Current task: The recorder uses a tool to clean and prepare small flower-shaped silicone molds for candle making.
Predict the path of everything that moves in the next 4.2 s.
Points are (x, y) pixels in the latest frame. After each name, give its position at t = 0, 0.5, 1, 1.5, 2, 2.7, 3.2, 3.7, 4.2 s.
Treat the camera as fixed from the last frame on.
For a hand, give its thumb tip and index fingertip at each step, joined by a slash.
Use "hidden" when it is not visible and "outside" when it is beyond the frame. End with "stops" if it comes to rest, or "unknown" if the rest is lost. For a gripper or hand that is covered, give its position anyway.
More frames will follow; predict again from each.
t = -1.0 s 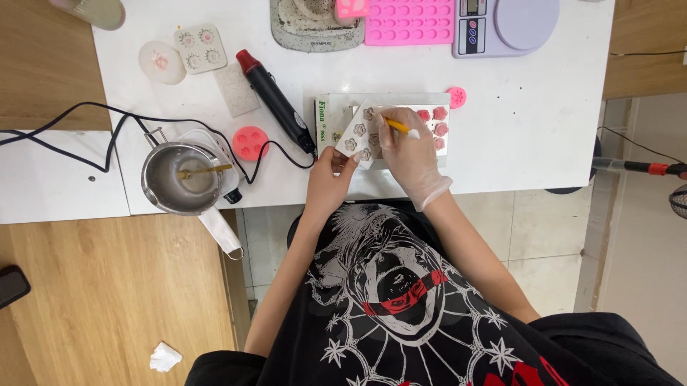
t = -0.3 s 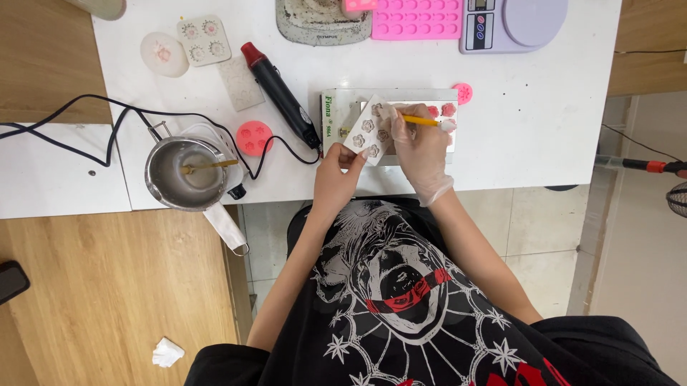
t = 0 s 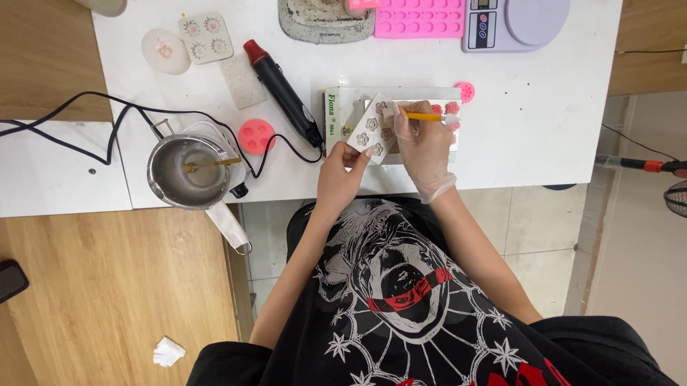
yellow-handled craft tool: (422, 116) (418, 116) (422, 114) (425, 113) (431, 108) (355, 171) (270, 227) (267, 221) (435, 202)
steel melting pot with white handle: (188, 170) (188, 170) (188, 170) (188, 170) (188, 170) (188, 170) (224, 167) (207, 165) (187, 167)
left hand: (370, 151)/(358, 159) (371, 152)/(360, 158) (371, 153)/(359, 158) (372, 153)/(359, 157) (371, 151)/(358, 156) (280, 201)/(264, 191) (248, 222)/(271, 217) (237, 218)/(259, 217) (218, 211)/(183, 203)
right hand: (399, 110)/(403, 111) (395, 109)/(400, 109) (399, 111)/(400, 110) (399, 113)/(399, 111) (401, 114)/(399, 112) (325, 170)/(313, 160) (256, 225)/(237, 213) (256, 217)/(238, 205) (432, 177)/(418, 164)

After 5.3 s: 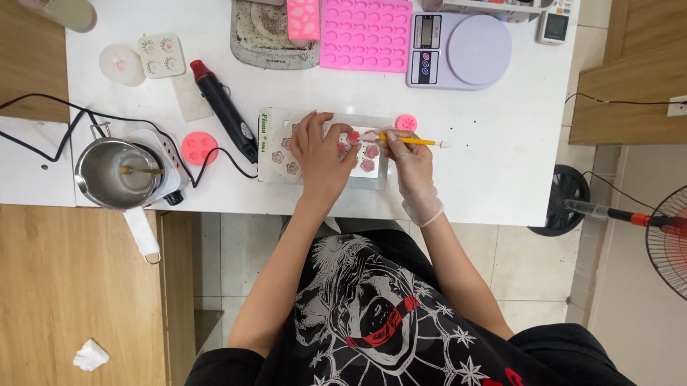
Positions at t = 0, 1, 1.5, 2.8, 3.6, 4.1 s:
yellow-handled craft tool: (408, 140) (432, 149) (389, 152) (382, 136) (374, 135) (369, 130)
white silicone mold with flower cavities: (290, 150) (291, 153) (299, 152) (328, 152) stops
left hand: (355, 148)/(348, 135) (356, 156)/(346, 128) (307, 184)/(260, 146) (330, 188)/(301, 147) (330, 186)/(301, 146) (329, 186)/(307, 151)
right hand: (392, 134)/(383, 135) (416, 142)/(410, 140) (364, 139)/(370, 149) (360, 125)/(364, 134) (349, 129)/(358, 136) (343, 125)/(353, 130)

